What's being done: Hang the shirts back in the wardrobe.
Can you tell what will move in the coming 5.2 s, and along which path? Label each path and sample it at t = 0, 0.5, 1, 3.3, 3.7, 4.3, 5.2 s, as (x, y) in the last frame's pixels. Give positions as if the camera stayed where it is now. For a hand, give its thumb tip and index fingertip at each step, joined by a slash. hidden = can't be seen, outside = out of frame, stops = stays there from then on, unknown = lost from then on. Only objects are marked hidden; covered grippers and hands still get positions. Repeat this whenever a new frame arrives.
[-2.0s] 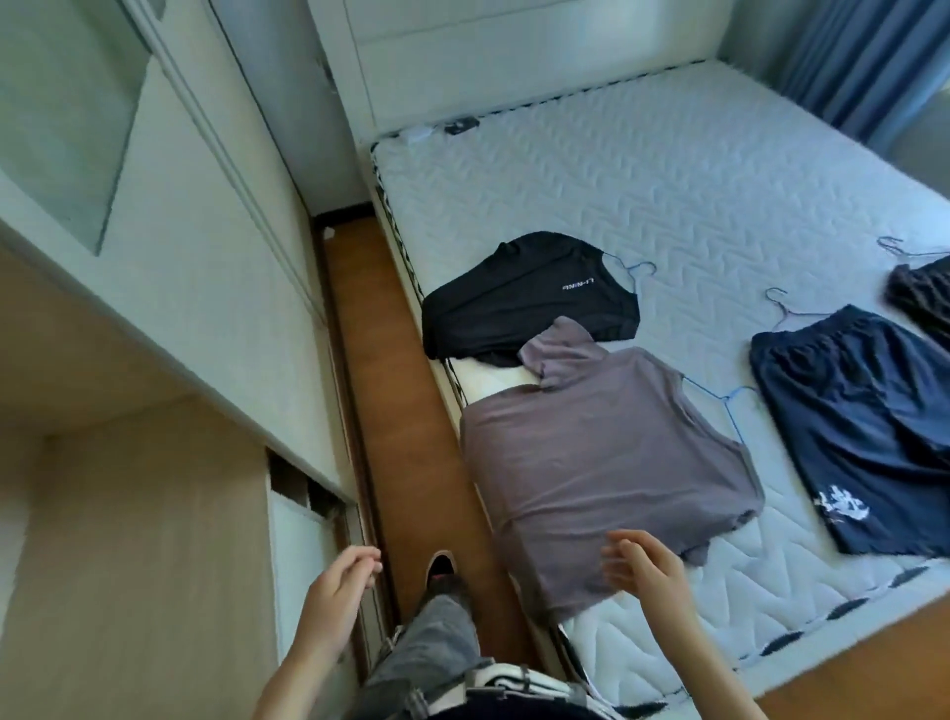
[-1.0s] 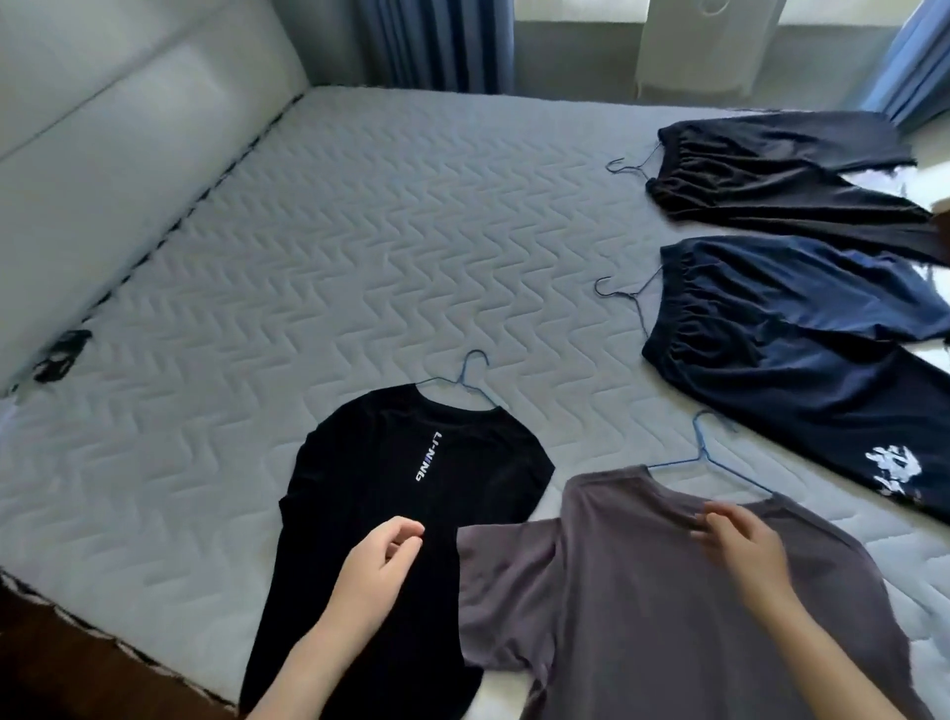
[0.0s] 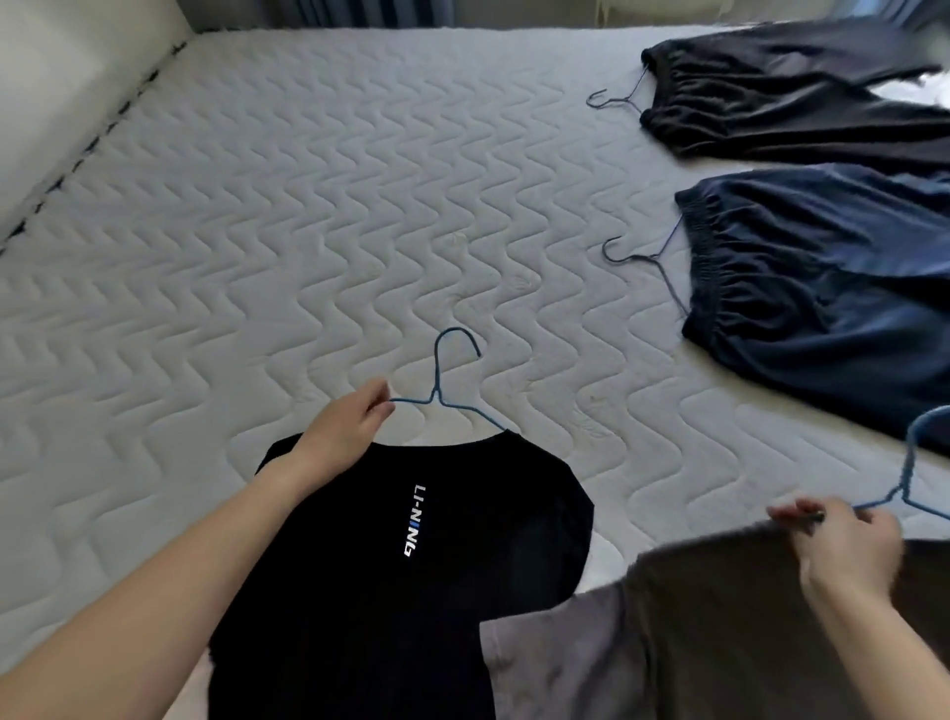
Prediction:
black Li-Ning T-shirt on blue hanger: (401, 579) outside hidden hidden hidden hidden hidden

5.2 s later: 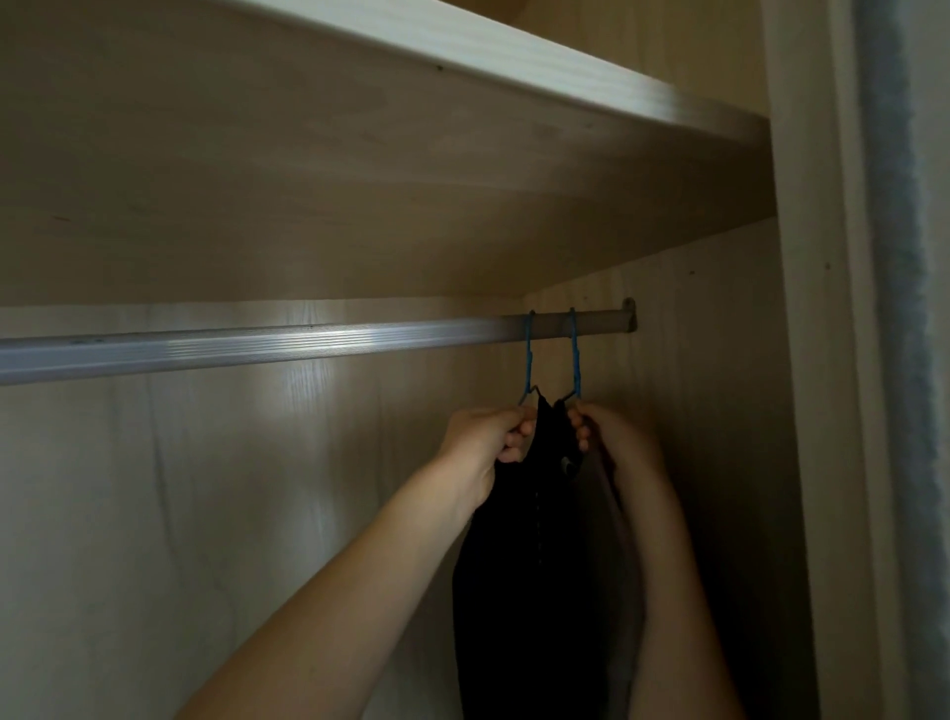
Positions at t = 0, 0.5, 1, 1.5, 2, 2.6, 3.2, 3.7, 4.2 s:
black Li-Ning T-shirt on blue hanger: (512, 594) outside stops
mauve-gray T-shirt on blue hanger: (609, 594) (554, 464) hidden hidden hidden hidden hidden hidden hidden
left hand: (519, 417)/(535, 420) (409, 486)/(426, 480) unknown
right hand: (574, 408)/(571, 421) (510, 500)/(478, 491) outside unknown

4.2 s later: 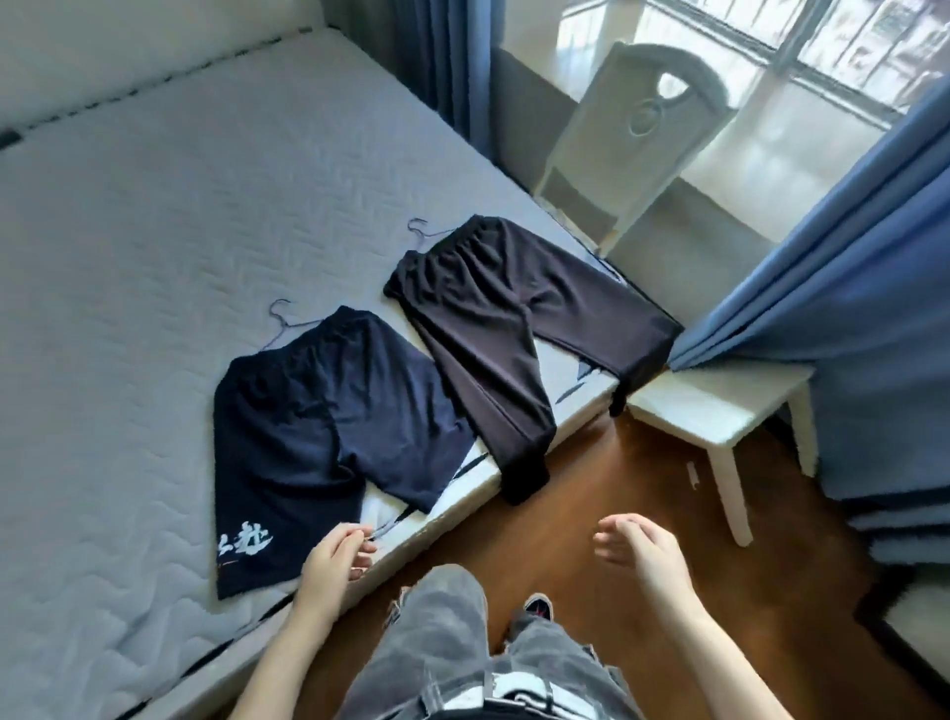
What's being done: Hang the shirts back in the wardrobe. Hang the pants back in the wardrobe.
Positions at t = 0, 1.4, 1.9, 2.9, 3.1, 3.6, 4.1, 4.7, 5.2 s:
navy shorts on purple hanger: (327, 438) (337, 410) (335, 383) (111, 370) (16, 586) outside hidden hidden hidden
black drawstring pants on purple hanger: (512, 312) (472, 318) (489, 298) (317, 171) (185, 301) outside outside outside hidden
left hand: (359, 537)/(377, 541) (275, 342)/(269, 346) (272, 319)/(275, 325) outside outside unknown
right hand: (620, 528)/(599, 534) (416, 246)/(425, 250) (454, 216)/(449, 218) (270, 98)/(266, 113) (105, 255)/(103, 279) unknown

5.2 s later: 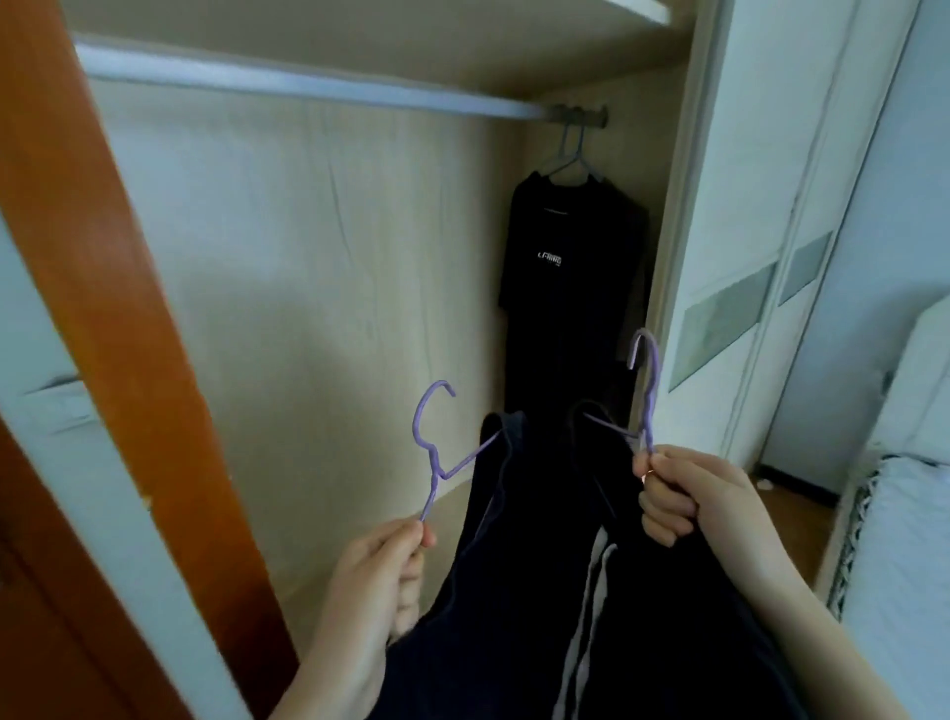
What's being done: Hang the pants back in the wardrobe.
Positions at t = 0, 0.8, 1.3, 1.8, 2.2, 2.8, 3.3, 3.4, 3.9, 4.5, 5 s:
navy shorts on purple hanger: (482, 609) (484, 238) (430, 233) (390, 253) (387, 259) (396, 247) (336, 260) (322, 262) (329, 268) stops
black drawstring pants on purple hanger: (661, 616) (539, 243) (472, 234) (447, 249) (453, 256) (423, 247) (423, 247) (423, 247) (451, 248) (417, 254) (409, 250)
left hand: (415, 527)/(430, 551) (436, 179)/(456, 176) (371, 150)/(390, 138) (336, 175)/(352, 170) (341, 174)/(360, 178) (210, 63)/(181, 77) (194, 51)/(186, 78) stops
right hand: (650, 452)/(647, 475) (503, 167)/(512, 163) (429, 139)/(431, 138) (407, 167)/(410, 166) (415, 166)/(413, 176) (340, 147)/(353, 168) (285, 165)/(282, 180) (270, 165)/(268, 178) (404, 109)/(414, 105) (378, 158)/(389, 168) (353, 158)/(372, 170)

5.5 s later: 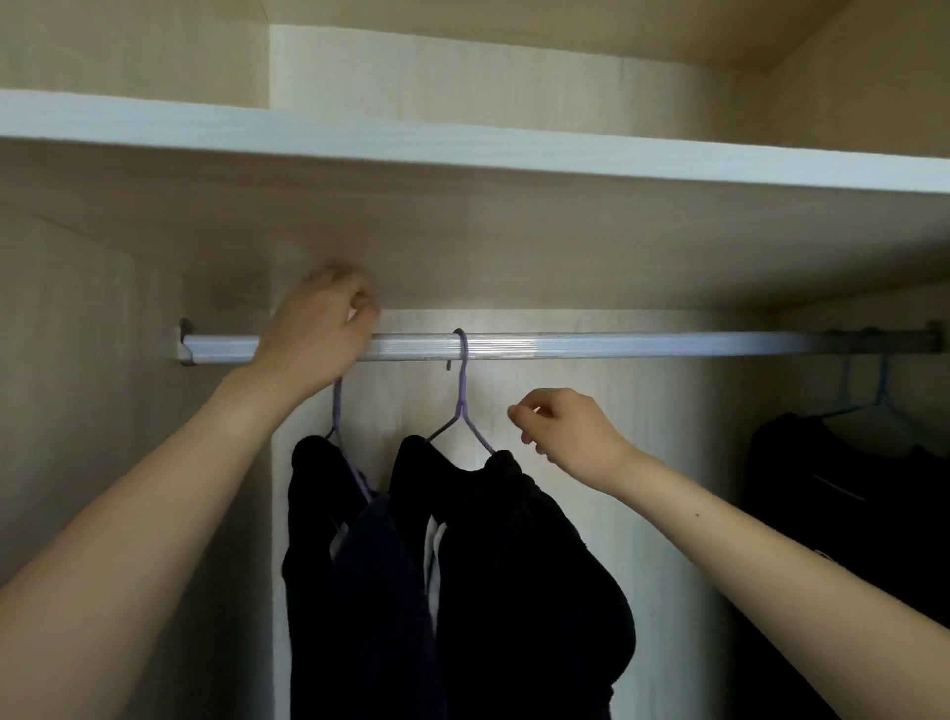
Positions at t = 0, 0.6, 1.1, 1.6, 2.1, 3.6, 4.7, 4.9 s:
black Li-Ning T-shirt on blue hanger: (839, 534) (912, 619) (849, 603) (664, 565) (668, 706) stops
mauve-gray T-shirt on blue hanger: hidden hidden outside outside outside (757, 625) outside outside
left hand: (369, 299)/(370, 301) (576, 340)/(557, 343) (574, 336)/(557, 337) (560, 337)/(546, 337) (557, 339)/(545, 340) (563, 335)/(552, 333) (620, 355)/(605, 336) (858, 444)/(846, 423)
right hand: (514, 404)/(513, 426) (867, 393)/(873, 395) (789, 421)/(779, 440) (621, 418)/(636, 440) (719, 380)/(716, 401) (694, 450)/(698, 478) outside outside

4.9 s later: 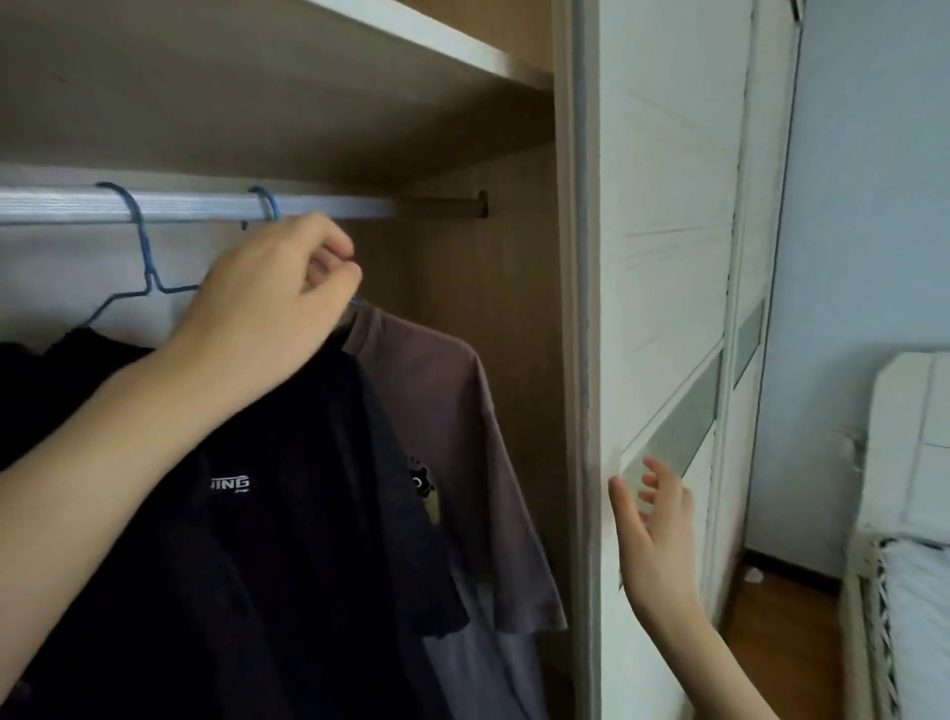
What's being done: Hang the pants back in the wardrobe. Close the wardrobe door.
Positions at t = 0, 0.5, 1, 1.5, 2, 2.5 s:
white sliding wardrobe door: (665, 401) (683, 400) (672, 439) (545, 715) outside hidden
left hand: (354, 269)/(353, 254) (610, 427)/(590, 424) (559, 463)/(543, 444) (349, 661)/(344, 614) unknown
right hand: (615, 477)/(639, 455) (608, 513)/(610, 518) (567, 572)/(580, 567) outside outside unknown

